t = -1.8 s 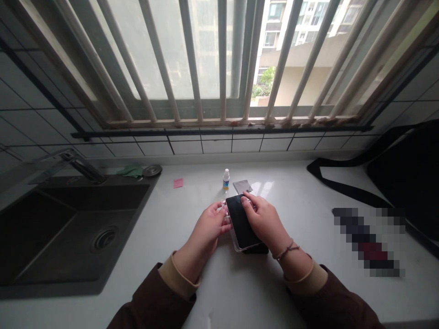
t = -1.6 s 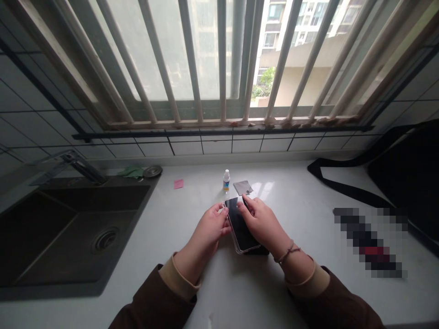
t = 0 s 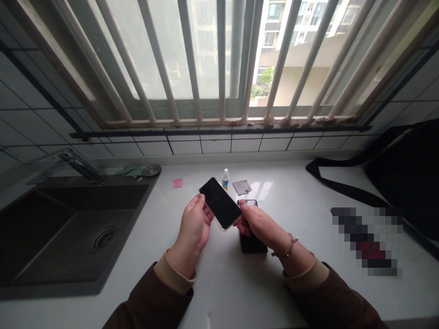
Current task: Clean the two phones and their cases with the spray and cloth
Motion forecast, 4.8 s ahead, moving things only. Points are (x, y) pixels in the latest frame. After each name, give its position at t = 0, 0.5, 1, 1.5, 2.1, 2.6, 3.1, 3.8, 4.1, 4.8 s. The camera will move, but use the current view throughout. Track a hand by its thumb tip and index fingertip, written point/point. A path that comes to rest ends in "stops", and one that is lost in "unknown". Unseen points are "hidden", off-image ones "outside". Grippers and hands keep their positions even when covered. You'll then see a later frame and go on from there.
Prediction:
black phone in clear case: (220, 203) (216, 207) (227, 219) (234, 231) (228, 242) (217, 229) stops
left hand: (206, 194)/(206, 193) (204, 196)/(208, 191) (223, 197)/(226, 198) (233, 205)/(238, 206) (241, 225)/(237, 212) (226, 218)/(217, 204) (227, 218)/(218, 202) (228, 220)/(223, 205) (221, 205)/(217, 197) (227, 184)/(226, 184)
right hand: (241, 199)/(240, 231) (229, 213)/(239, 236) (242, 201)/(245, 222) (245, 194)/(251, 219) (234, 205)/(242, 228) (240, 201)/(246, 201) (237, 216)/(239, 202) (236, 218)/(239, 203) (230, 212)/(233, 198) (222, 204)/(224, 197)

